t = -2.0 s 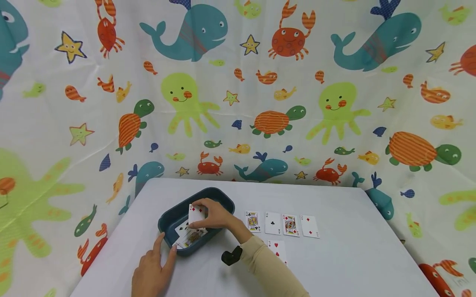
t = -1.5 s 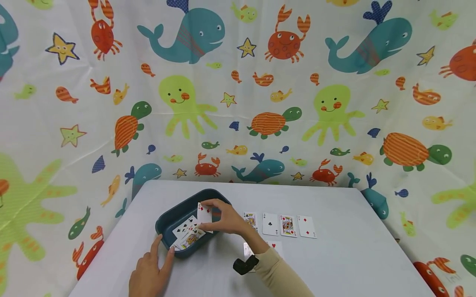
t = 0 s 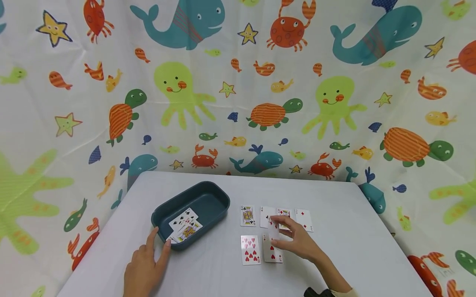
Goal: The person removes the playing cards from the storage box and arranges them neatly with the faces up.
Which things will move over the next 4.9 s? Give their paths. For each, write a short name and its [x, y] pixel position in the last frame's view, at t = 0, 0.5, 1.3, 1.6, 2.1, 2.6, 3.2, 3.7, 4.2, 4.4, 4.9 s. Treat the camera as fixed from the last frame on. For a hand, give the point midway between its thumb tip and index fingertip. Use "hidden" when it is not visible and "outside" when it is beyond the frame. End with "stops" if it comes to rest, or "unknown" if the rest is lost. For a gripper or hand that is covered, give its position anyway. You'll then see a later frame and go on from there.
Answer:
four of diamonds card: [273, 231] [291, 247] [292, 250] [288, 246] [293, 248] stops
right hand: [267, 230] [282, 247] [281, 251] [273, 247] [225, 231] [185, 226] [173, 216] [171, 213] [172, 218] [174, 220] [176, 226]

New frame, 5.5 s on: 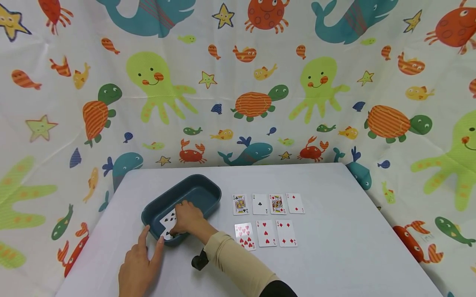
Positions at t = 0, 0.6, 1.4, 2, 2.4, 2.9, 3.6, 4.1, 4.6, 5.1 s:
spades face card: hidden [170, 219] [180, 211] [219, 222] [258, 228] [296, 233] [310, 235] [306, 234] [310, 234] [310, 234]
right hand: [168, 223] [165, 217] [173, 208] [211, 217] [250, 226] [286, 235] [300, 239] [295, 239] [281, 228] [245, 227]

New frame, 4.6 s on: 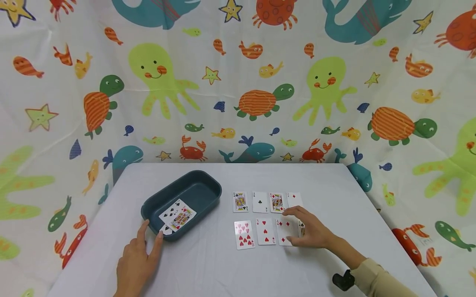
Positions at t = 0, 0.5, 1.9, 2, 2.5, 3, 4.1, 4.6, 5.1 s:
hearts face card: [181, 218] [181, 218] [181, 218] [180, 217] hidden hidden [169, 218] [176, 208] [199, 216]
right hand: [281, 228] [246, 225] [170, 213] [169, 215] [166, 225] [167, 227] [164, 220] [165, 211] [192, 218]

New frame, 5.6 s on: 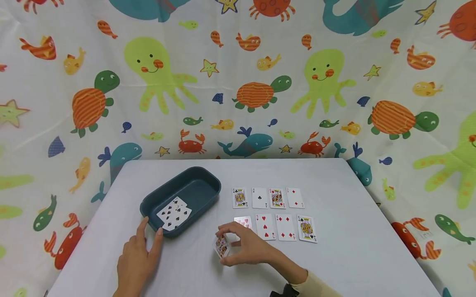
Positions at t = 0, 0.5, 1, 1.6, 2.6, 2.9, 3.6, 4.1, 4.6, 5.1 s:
hearts face card: [222, 246] [242, 267] [249, 268] [248, 265] [269, 264] stops
right hand: [214, 250] [238, 274] [241, 275] [242, 271] [217, 190] [202, 187] [173, 201] [165, 212] [167, 217] [167, 220]

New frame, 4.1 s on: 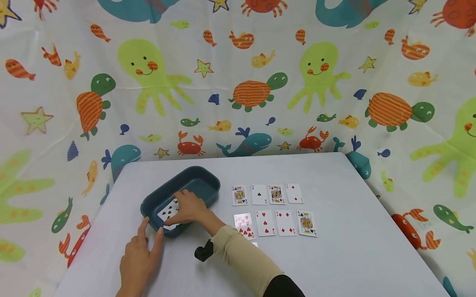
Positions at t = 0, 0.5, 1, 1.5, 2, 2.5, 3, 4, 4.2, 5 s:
seven of spades card: [170, 216] [167, 218] [165, 218] [167, 219] [163, 221] [165, 217] [180, 209] [253, 247] [268, 253] [273, 259]
right hand: [164, 210] [167, 216] [166, 218] [164, 215] [163, 221] [161, 214] [171, 209] [246, 250] [259, 258] [264, 265]

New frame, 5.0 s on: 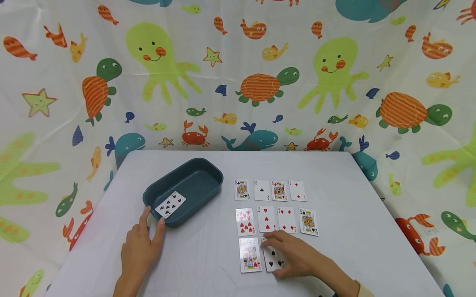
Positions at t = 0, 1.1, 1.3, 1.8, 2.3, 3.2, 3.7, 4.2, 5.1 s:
right hand: [263, 261] [238, 200] [221, 193] [180, 191] [166, 191] [155, 201] [159, 208] stops

